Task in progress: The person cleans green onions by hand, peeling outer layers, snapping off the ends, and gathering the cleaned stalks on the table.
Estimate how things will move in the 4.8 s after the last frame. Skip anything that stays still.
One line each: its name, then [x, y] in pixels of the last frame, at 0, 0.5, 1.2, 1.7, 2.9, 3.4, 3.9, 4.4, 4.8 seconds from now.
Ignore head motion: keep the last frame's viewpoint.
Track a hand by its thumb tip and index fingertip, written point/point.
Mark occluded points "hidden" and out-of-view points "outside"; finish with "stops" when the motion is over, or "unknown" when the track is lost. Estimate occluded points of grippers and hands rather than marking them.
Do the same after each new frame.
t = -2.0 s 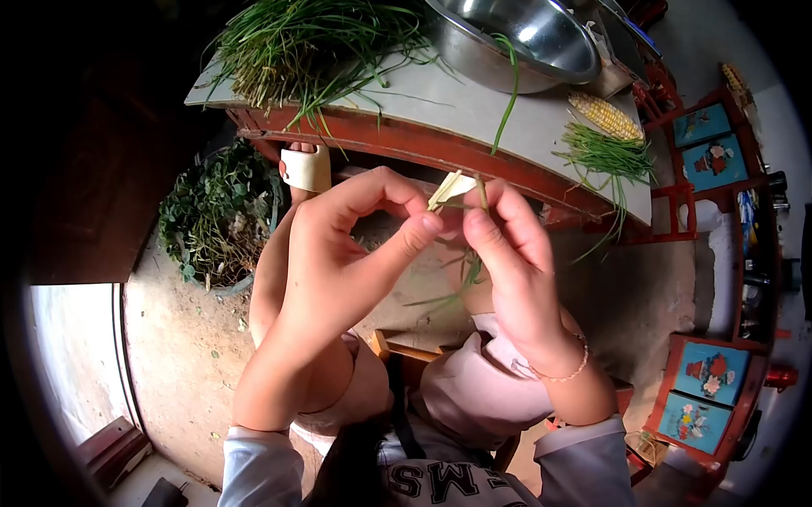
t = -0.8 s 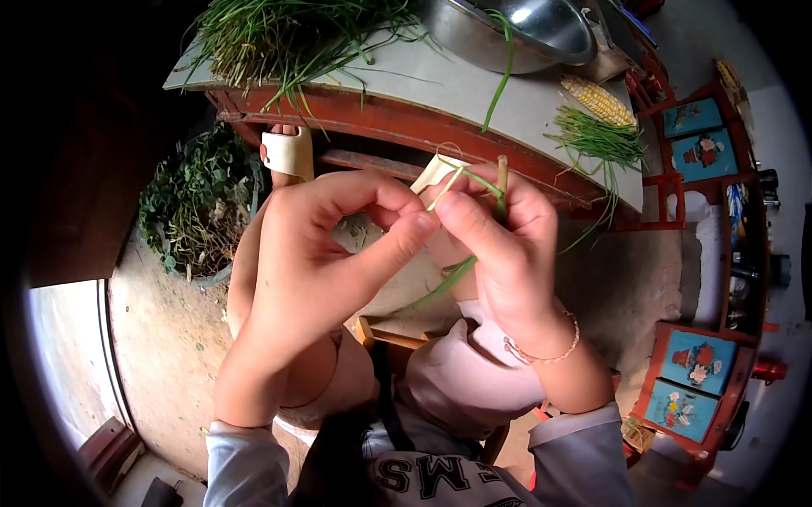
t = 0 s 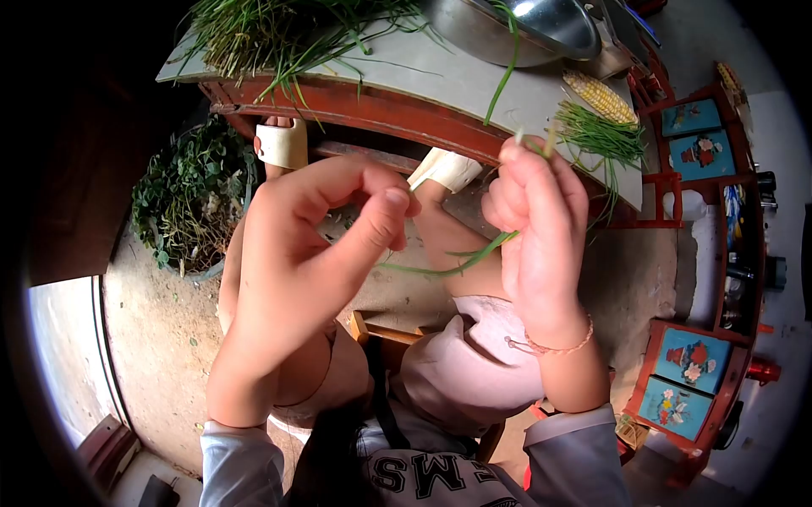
thin green onion stalk: [396, 222] [367, 198] [317, 157] [319, 174] [446, 1] hidden hidden hidden hidden
green onion stalk: [502, 238] [483, 262] [480, 236] [478, 248] [547, 253] [488, 229] [437, 212] [420, 229] [411, 235]
left hand: [400, 199]/[399, 209] [308, 148]/[337, 132] [204, 114]/[230, 90] [218, 113]/[246, 89] outside [465, 190]/[441, 149] [444, 238]/[436, 212] [420, 249]/[423, 239] [394, 256]/[387, 249]
right hand: [535, 143]/[518, 157] [455, 170]/[429, 179] [436, 250]/[393, 241] [425, 255]/[394, 256] [488, 265]/[489, 222] [485, 258]/[470, 194] [462, 235]/[445, 191] [468, 218]/[462, 179] [535, 157]/[532, 152]

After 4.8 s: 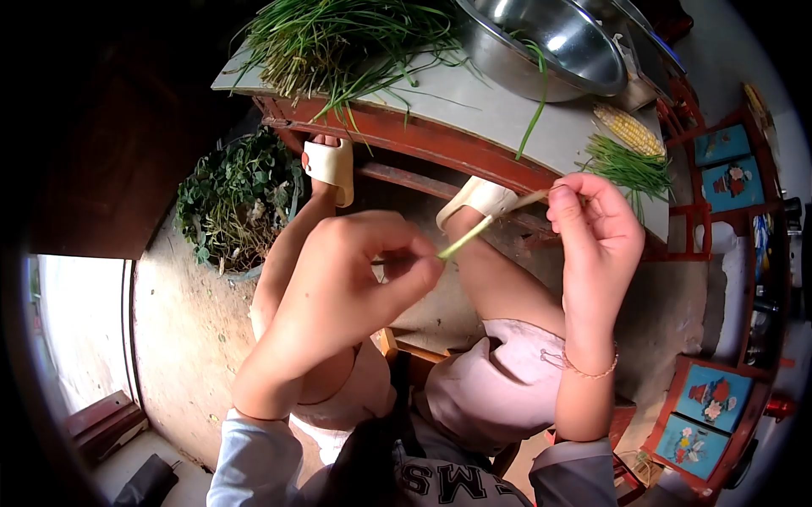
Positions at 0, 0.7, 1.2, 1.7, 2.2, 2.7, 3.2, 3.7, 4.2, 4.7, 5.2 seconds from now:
green onion stalk: [447, 252] [407, 240] [410, 251] [410, 237] [411, 250] [408, 250] [406, 230] [424, 238] [388, 215] [360, 199] [414, 232]
left hand: [431, 269]/[425, 264] [398, 256]/[387, 246] [397, 266]/[392, 258] [398, 251]/[394, 250] [405, 264]/[390, 273] [395, 254]/[390, 281] [404, 232]/[420, 237] [418, 246]/[416, 247] [379, 192]/[397, 195] [336, 168]/[355, 166] [405, 240]/[408, 189]
right hand: [555, 191]/[553, 186] [416, 246]/[419, 230] [507, 179]/[514, 178] [436, 239]/[431, 233] [421, 243]/[419, 244] [495, 179]/[500, 172] [444, 220]/[441, 210] [435, 219]/[433, 224] [467, 193]/[443, 216] [437, 229]/[426, 209] [431, 234]/[425, 233]

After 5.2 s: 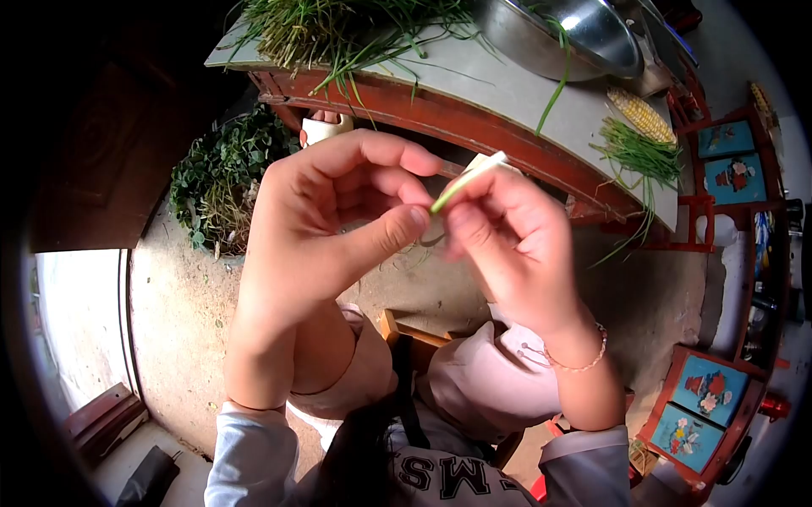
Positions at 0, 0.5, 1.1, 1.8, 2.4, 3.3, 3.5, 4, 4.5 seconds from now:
green onion stalk: [434, 209] [428, 227] [457, 219] [445, 239] [435, 232] [439, 233] [436, 233] [393, 181] [345, 162]
left hand: [425, 218]/[427, 160] [442, 226]/[415, 154] [479, 255]/[458, 206] [452, 258]/[449, 240] [443, 247]/[435, 228] [443, 241]/[446, 244] [437, 236]/[445, 242] [393, 163]/[416, 164] [250, 117]/[273, 100]
right hand: [454, 212]/[446, 210] [465, 235]/[476, 214] [479, 208]/[484, 203] [591, 140]/[581, 140] [461, 223]/[458, 212] [463, 222]/[467, 213] [479, 200]/[478, 192] [489, 213]/[489, 196] [459, 221]/[406, 232]

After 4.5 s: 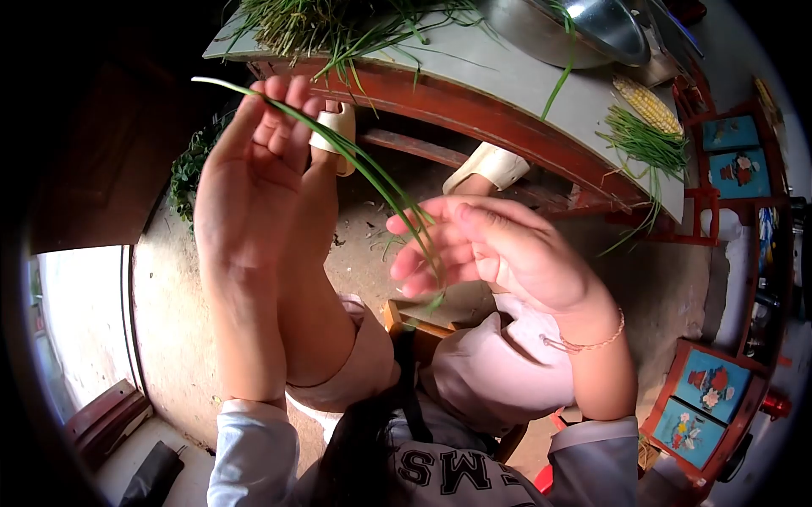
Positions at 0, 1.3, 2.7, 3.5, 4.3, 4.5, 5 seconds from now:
green onion stalk: [345, 150] [326, 173] [557, 6] [542, 17] stops
long leafy green onion stalk: hidden hidden hidden hidden [745, 162] [789, 185] [548, 241]
left hand: [246, 104]/[269, 86] [202, 108]/[211, 96] outside [550, 208]/[590, 203] [519, 194]/[537, 187] [513, 181]/[530, 175] [485, 215]/[485, 163]
right hand: [463, 207]/[408, 219] [458, 260]/[446, 268] [499, 300]/[495, 267] [650, 156]/[651, 149] [780, 170]/[780, 162] unknown

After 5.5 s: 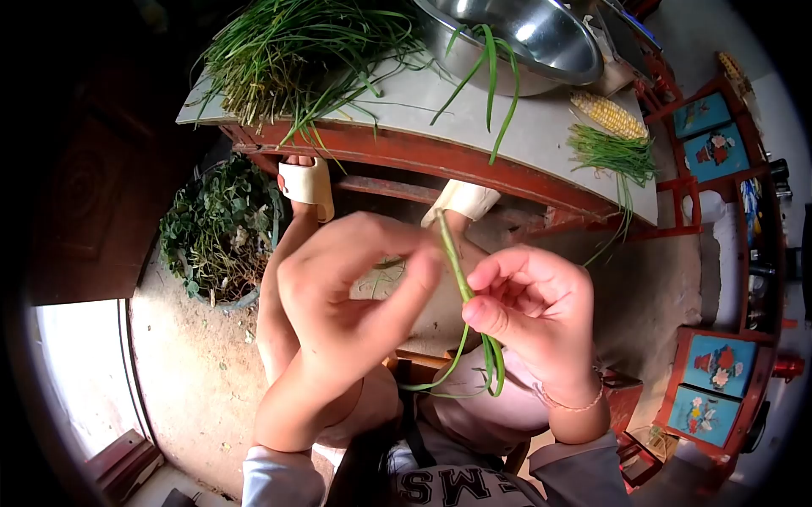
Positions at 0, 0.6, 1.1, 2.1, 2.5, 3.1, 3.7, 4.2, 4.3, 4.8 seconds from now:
long leafy green onion stalk: [469, 299] [503, 294] [485, 279] [437, 259] [462, 277] [452, 274] [450, 275] [403, 238] [384, 226] [345, 236]
left hand: [426, 253]/[423, 250] [436, 235]/[413, 250] [488, 295]/[480, 275] [436, 268]/[429, 273] [456, 283]/[446, 289] [452, 283]/[448, 300] [447, 273]/[445, 304] [371, 213]/[408, 215] [347, 199]/[386, 191] [249, 173]/[279, 151]
right hand: [464, 311]/[477, 283] [508, 308]/[502, 278] [503, 277]/[506, 264] [479, 258]/[481, 243] [493, 255]/[483, 247] [509, 239]/[509, 235] [549, 201]/[541, 204] [455, 265]/[437, 255] [442, 288]/[422, 282] [460, 303]/[420, 300]

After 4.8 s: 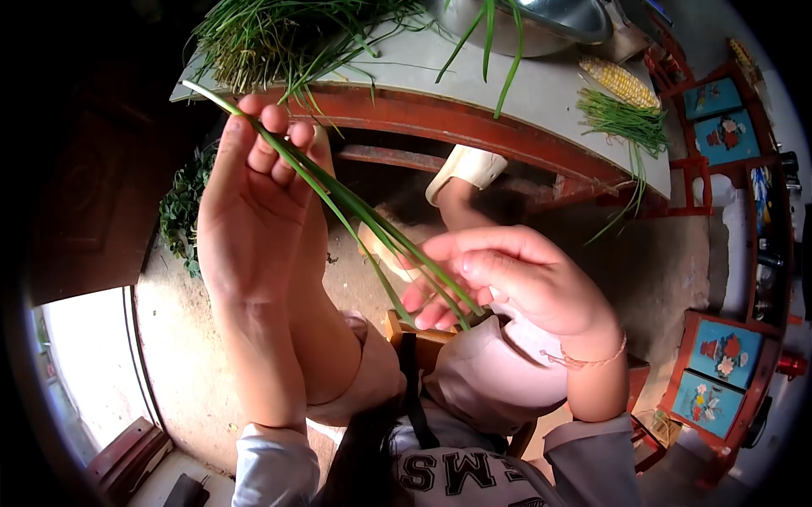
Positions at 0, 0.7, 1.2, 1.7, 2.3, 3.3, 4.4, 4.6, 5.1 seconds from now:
long leafy green onion stalk: [332, 190] [300, 228] [259, 223] [249, 243] [251, 251] [228, 230] [253, 268] [260, 278] [254, 269]
left hand: [228, 128]/[259, 101] [145, 169]/[154, 149] [114, 191]/[113, 177] [116, 190]/[115, 174] [135, 170]/[134, 157] [145, 160]/[137, 156] [136, 170]/[129, 178] [139, 169]/[130, 178] [134, 178]/[129, 179]
right hand: [462, 263]/[417, 260] [438, 296]/[402, 302] [443, 298]/[409, 306] [453, 309]/[423, 322] [464, 351]/[445, 368] [492, 307]/[469, 298] [360, 360]/[311, 346] [358, 368]/[312, 351] [344, 369]/[336, 370]

